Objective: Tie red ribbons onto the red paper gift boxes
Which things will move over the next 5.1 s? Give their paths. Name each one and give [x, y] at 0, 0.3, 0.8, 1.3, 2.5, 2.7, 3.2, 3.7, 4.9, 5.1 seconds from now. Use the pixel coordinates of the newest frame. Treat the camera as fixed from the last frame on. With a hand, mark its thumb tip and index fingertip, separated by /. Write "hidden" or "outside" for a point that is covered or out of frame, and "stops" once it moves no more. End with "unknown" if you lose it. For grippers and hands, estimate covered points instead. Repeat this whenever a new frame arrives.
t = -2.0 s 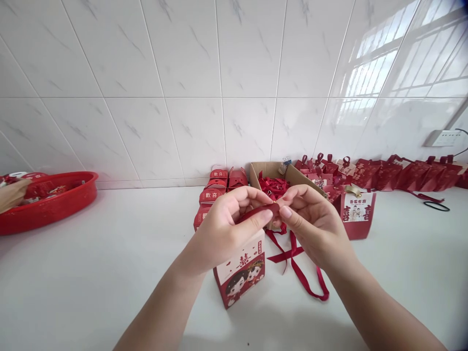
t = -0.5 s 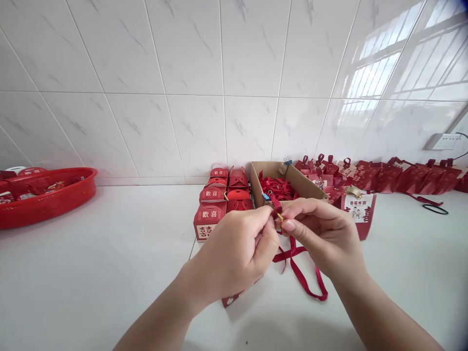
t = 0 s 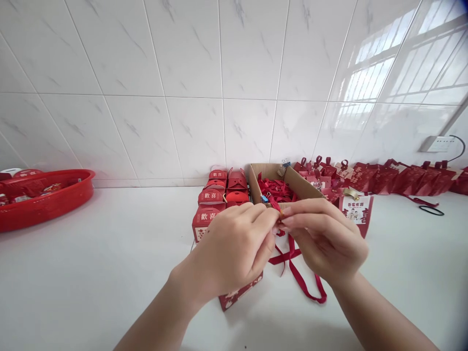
red gift box with cartoon couple: [240, 291] [240, 291] [240, 291] [240, 291] [240, 291] [240, 291] [240, 291] [240, 291] [239, 273] [242, 259]
short dark red ribbon strap: [278, 218] [280, 234] [280, 250] [260, 277] [266, 294] [264, 289] [264, 286] [283, 233] [266, 245] [264, 247]
left hand: [271, 230]/[267, 246] [267, 229]/[283, 234] [263, 246]/[284, 248] [264, 253]/[272, 266] [279, 258]/[281, 268] [277, 254]/[275, 263] [267, 223]/[263, 238] [280, 229]/[281, 241] [237, 262]/[224, 250] [238, 247]/[231, 242]
right hand: [288, 224]/[285, 228] [291, 238]/[282, 247] [288, 246]/[279, 253] [287, 263]/[275, 268] [297, 269]/[282, 280] [297, 257]/[285, 272] [299, 242]/[289, 260] [293, 232]/[284, 245] [284, 225]/[278, 219] [273, 228]/[267, 225]

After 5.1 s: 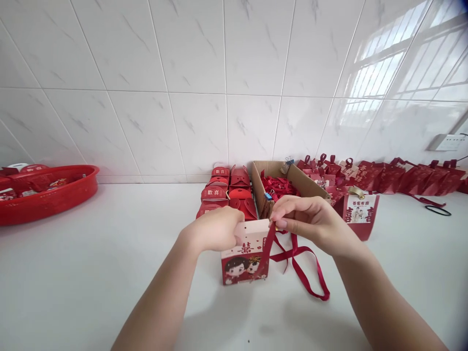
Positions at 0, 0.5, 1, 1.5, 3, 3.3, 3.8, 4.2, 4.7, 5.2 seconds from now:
red gift box with cartoon couple: [245, 255] [251, 245] [251, 247] stops
short dark red ribbon strap: [269, 244] [287, 187] [261, 208] [252, 215] stops
left hand: [241, 243]/[234, 239] [247, 228]/[243, 216] [252, 222]/[244, 224] [248, 228]/[242, 229] stops
right hand: [279, 225]/[273, 222] [310, 185]/[307, 177] [268, 204]/[258, 202] [257, 214]/[251, 214] [257, 219]/[252, 220] [257, 219]/[251, 219] [257, 222]/[252, 222] [261, 221]/[253, 222] [256, 218]/[253, 226] [255, 219]/[254, 230]

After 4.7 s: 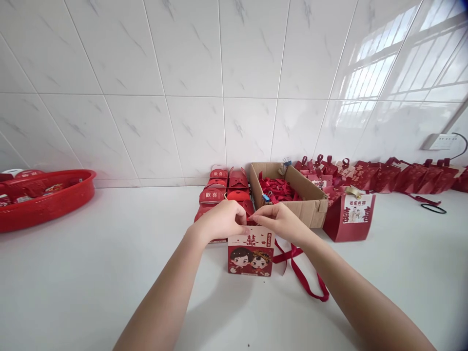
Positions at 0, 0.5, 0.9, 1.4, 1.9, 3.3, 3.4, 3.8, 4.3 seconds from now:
red gift box with cartoon couple: [251, 253] [251, 252] [249, 254] [253, 256] [251, 258] [255, 243] [255, 244] [254, 248] [253, 248]
short dark red ribbon strap: [251, 221] [250, 221] [246, 222] [248, 219] [228, 223] [265, 215] [266, 217] [258, 227] [257, 208]
left hand: [247, 232]/[240, 233] [247, 232]/[240, 233] [249, 232]/[242, 231] [249, 234]/[250, 225] [232, 228]/[241, 215] [260, 197]/[253, 231] [269, 212]/[256, 234] [265, 232]/[254, 234] [260, 213]/[254, 216]
right hand: [254, 220]/[251, 228] [253, 221]/[252, 232] [252, 227]/[249, 231] [260, 230]/[254, 225] [260, 235]/[254, 229] [267, 220]/[268, 212] [267, 220]/[268, 212] [268, 219]/[270, 212] [264, 221]/[269, 214]

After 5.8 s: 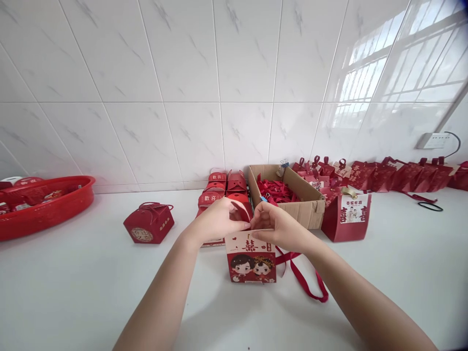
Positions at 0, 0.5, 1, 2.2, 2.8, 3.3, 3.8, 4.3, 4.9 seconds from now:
short dark red ribbon strap: [246, 219] [250, 227] [257, 189] [257, 206] [257, 203] [256, 202] [257, 208] [257, 202] [255, 211]
left hand: [250, 225]/[246, 226] [253, 224]/[253, 224] [259, 210]/[255, 209] [252, 205]/[257, 209] [253, 204]/[258, 203] [253, 200]/[252, 206] [257, 204]/[255, 209] [253, 205]/[249, 198] [247, 245]/[246, 226]
right hand: [255, 235]/[257, 223] [251, 232]/[257, 223] [259, 212]/[266, 207] [263, 209]/[257, 201] [262, 204]/[262, 199] [265, 204]/[266, 200] [261, 208]/[262, 203] [264, 202]/[267, 200] [269, 198]/[275, 203]

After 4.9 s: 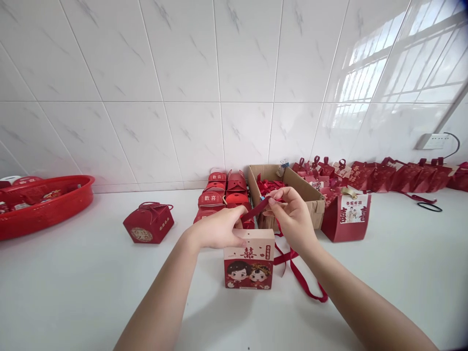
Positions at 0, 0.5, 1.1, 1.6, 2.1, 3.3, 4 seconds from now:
red gift box with cartoon couple: [249, 260] [248, 263] [244, 264] [251, 266] [256, 269] stops
short dark red ribbon strap: [255, 211] [252, 222] [245, 231] [252, 233] [255, 235] [258, 237] [259, 236]
left hand: [247, 244]/[246, 226] [246, 241]/[240, 233] [239, 237]/[239, 242] [247, 241]/[242, 246] [254, 247]/[248, 248] stops
right hand: [269, 198]/[276, 202] [256, 219]/[254, 218] [249, 233]/[252, 228] [260, 235]/[263, 232] [264, 237]/[268, 235] stops

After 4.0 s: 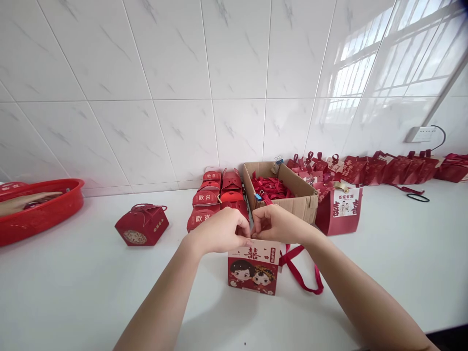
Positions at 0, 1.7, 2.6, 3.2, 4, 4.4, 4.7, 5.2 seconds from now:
red gift box with cartoon couple: [253, 266] [255, 263] [254, 263] [255, 263] [239, 256] [240, 250] [242, 248] [244, 248]
short dark red ribbon strap: [253, 234] [253, 228] [250, 230] [251, 232] [242, 215] [243, 208] [248, 208] [248, 208]
left hand: [251, 244]/[245, 247] [255, 245]/[251, 233] [244, 252]/[247, 235] [229, 246]/[230, 247] [246, 219]/[246, 221] [241, 216]/[242, 207] [246, 217]/[243, 218] [244, 213]/[244, 217]
right hand: [260, 237]/[264, 234] [260, 241]/[255, 233] [259, 240]/[258, 232] [261, 239]/[259, 232] [242, 228]/[246, 222] [243, 217]/[249, 214] [247, 215]/[250, 211] [248, 214]/[251, 210]

